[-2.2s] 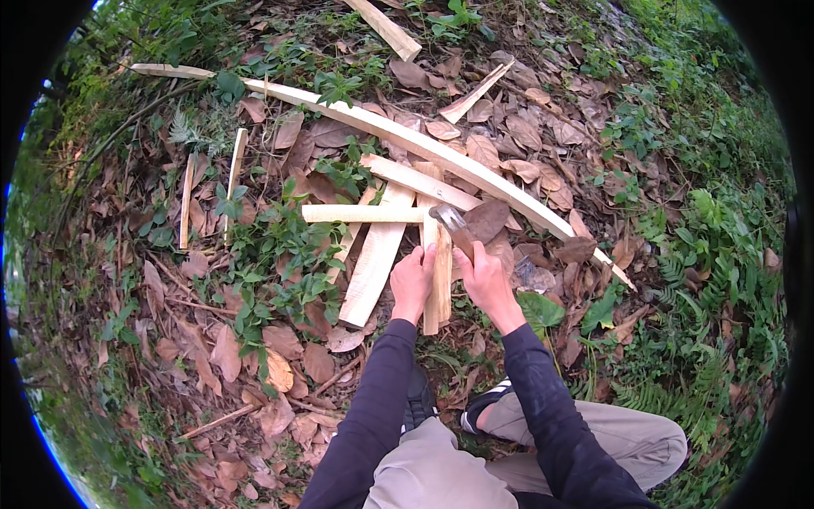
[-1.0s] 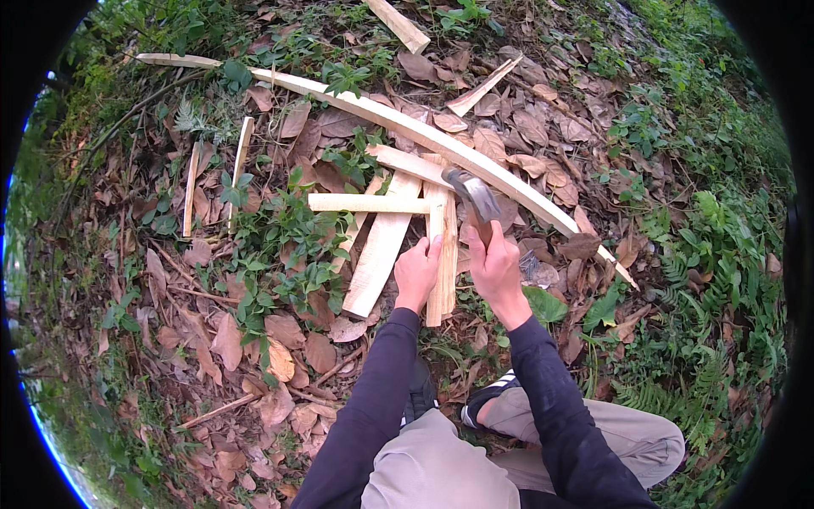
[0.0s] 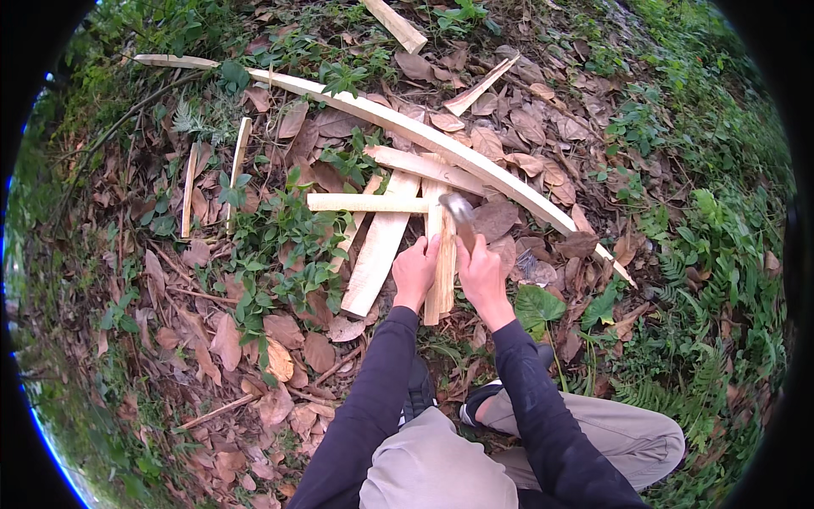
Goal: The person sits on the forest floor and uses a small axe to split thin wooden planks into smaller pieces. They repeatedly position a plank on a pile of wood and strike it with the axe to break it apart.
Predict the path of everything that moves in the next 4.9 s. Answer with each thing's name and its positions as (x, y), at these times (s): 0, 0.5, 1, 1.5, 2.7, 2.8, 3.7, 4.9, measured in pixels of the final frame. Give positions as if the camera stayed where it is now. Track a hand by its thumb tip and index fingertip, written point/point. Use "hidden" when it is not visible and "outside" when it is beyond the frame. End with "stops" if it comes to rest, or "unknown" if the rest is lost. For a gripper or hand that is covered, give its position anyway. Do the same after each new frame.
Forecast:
claw hammer with wooden handle: (463, 227) (458, 217) (481, 224) (486, 242) (486, 250) (459, 233) (459, 223) (493, 217)
left hand: (437, 237)/(426, 253) (436, 238)/(425, 253) (436, 238)/(424, 254) (436, 238)/(425, 253) (439, 236)/(428, 253) (441, 236)/(428, 253) (433, 237)/(425, 246) (449, 224)/(451, 232)
right hand: (463, 239)/(476, 240) (457, 234)/(469, 237) (466, 238)/(477, 237) (465, 247)/(478, 242) (467, 250)/(478, 244) (459, 244)/(470, 244) (434, 236)/(456, 229) (467, 213)/(477, 217)

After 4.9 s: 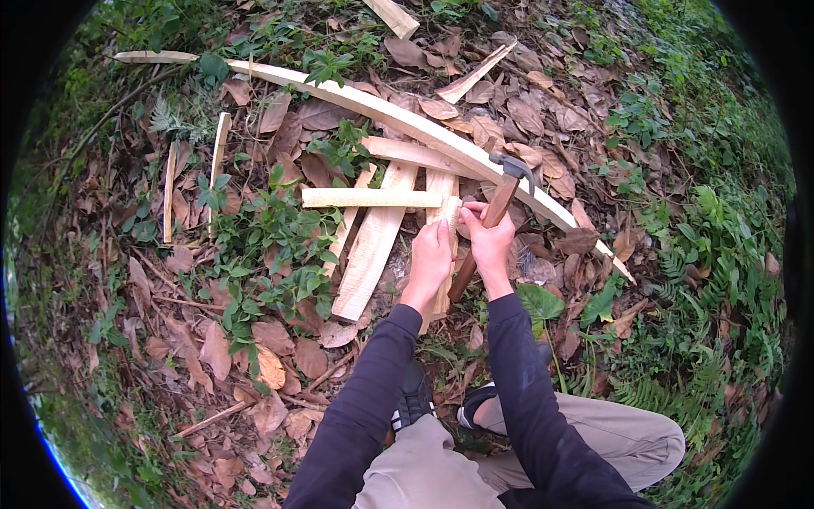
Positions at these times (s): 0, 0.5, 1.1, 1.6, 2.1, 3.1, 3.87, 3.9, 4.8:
claw hammer with wooden handle: (493, 214) (474, 202) (474, 254) (467, 258) stops
left hand: (446, 221)/(448, 229) (447, 225)/(435, 226) (448, 217)/(433, 225) (445, 231)/(425, 224) (446, 230)/(428, 225) (434, 216)/(419, 214) (402, 203)/(407, 181) stops
right hand: (466, 210)/(476, 214) (453, 206)/(458, 202) (448, 259)/(456, 256) (441, 265)/(449, 258) (443, 264)/(450, 260) (439, 270)/(449, 266) stops

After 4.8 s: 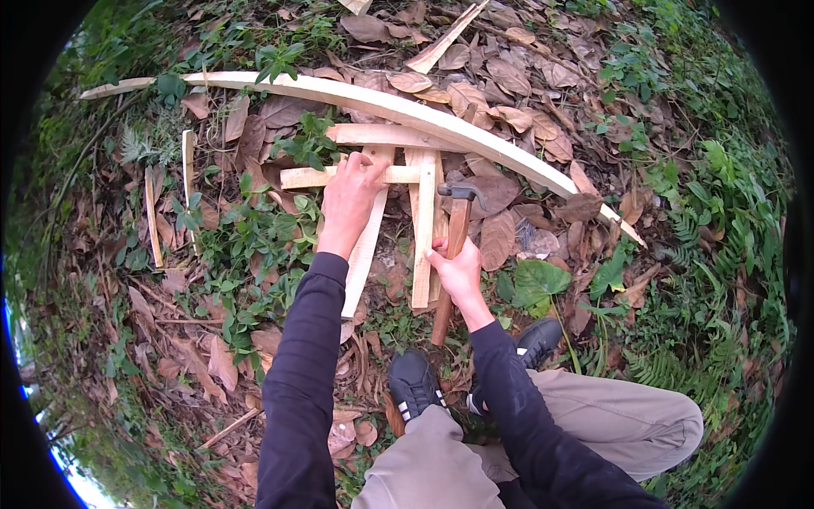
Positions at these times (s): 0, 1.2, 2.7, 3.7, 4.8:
claw hammer with wooden handle: (455, 239) (462, 238) (486, 207) (472, 214) (474, 210)
left hand: (383, 186)/(386, 164) (383, 187)/(384, 164) (431, 195)/(410, 202) (426, 203)/(412, 205) (428, 209)/(411, 204)
right hand: (429, 252)/(440, 245) (433, 252)/(444, 243) (480, 219)/(496, 215) (468, 230)/(491, 208) (469, 221)/(494, 200)

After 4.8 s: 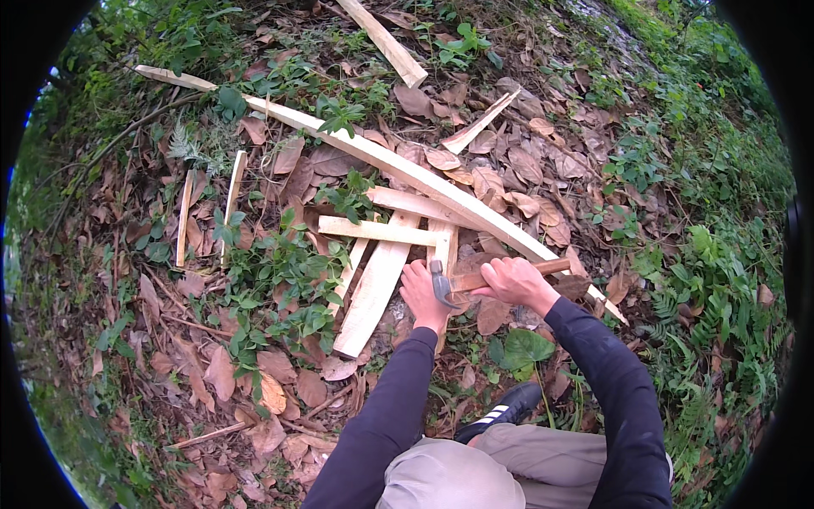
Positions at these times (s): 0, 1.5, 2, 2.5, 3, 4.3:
claw hammer with wooden handle: (477, 280) (471, 285) (457, 281) (464, 292) (464, 292) (491, 256)
left hand: (436, 274)/(422, 267) (439, 278)/(423, 265) (436, 273)/(425, 271) (439, 269)/(423, 266) (440, 264)/(426, 267) (453, 264)/(434, 257)
right hand: (472, 289)/(496, 274) (465, 293)/(489, 282) (453, 291)/(477, 284) (461, 296)/(485, 286) (459, 296)/(483, 287) (487, 259)/(486, 279)

